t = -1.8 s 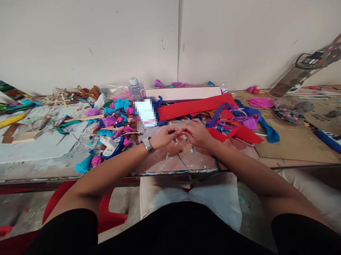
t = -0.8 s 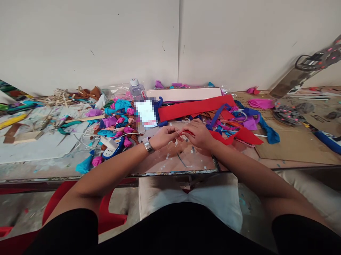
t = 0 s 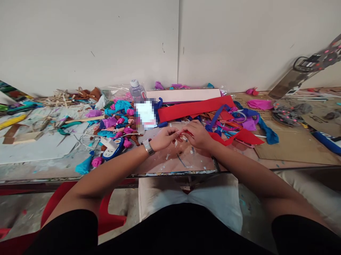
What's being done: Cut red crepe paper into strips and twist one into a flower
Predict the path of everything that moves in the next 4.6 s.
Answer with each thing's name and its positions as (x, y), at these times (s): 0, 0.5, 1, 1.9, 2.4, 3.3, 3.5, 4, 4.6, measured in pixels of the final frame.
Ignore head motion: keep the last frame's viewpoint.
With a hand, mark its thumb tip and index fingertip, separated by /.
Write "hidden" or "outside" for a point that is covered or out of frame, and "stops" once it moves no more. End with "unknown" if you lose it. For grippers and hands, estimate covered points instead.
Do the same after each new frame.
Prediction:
left hand: (184, 132)/(182, 139) (181, 134)/(180, 134) (183, 131)/(180, 138) (179, 132)/(180, 131) (181, 133)/(180, 134) (179, 132)/(179, 131) (180, 131)/(178, 131) (180, 130)/(178, 131) (181, 131)/(181, 130)

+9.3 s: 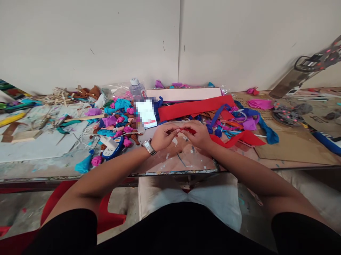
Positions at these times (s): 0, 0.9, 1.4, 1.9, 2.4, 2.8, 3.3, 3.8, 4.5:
narrow red crepe paper strip: (190, 131) (191, 131) (183, 129) (186, 129) (190, 130) (191, 131) (192, 131) (189, 130) (188, 133)

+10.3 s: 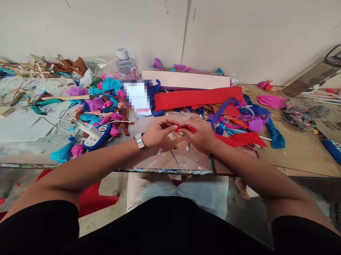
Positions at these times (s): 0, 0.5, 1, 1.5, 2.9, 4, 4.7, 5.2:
narrow red crepe paper strip: (189, 129) (190, 129) (190, 129) (189, 130) (190, 130) (190, 130) (184, 125) (182, 126)
right hand: (179, 130)/(179, 128) (180, 128)/(181, 128) (180, 129)/(180, 126) (180, 130)/(180, 129) (180, 128)/(181, 128) (181, 129)/(182, 129) (184, 124)/(182, 122) (182, 127)/(180, 124)

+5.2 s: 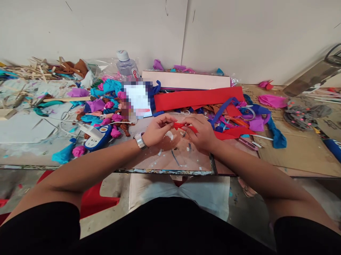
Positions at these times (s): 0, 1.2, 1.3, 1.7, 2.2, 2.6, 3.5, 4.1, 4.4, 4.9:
narrow red crepe paper strip: (182, 126) (177, 129) (176, 129) (176, 133) (177, 128) (178, 127) (178, 126) (182, 125) stops
left hand: (176, 125)/(176, 122) (170, 127)/(171, 129) (170, 126)/(170, 128) (174, 129)/(173, 134) (176, 124)/(173, 130) (175, 123)/(171, 127) (174, 124)/(173, 126) (177, 125)/(174, 127) (176, 123)/(173, 127) (176, 123)/(173, 124)
right hand: (182, 127)/(180, 125) (181, 131)/(178, 130) (182, 131)/(178, 130) (181, 134)/(175, 133) (182, 132)/(177, 131) (182, 132)/(177, 131) (183, 129)/(180, 127) (184, 125)/(184, 122) stops

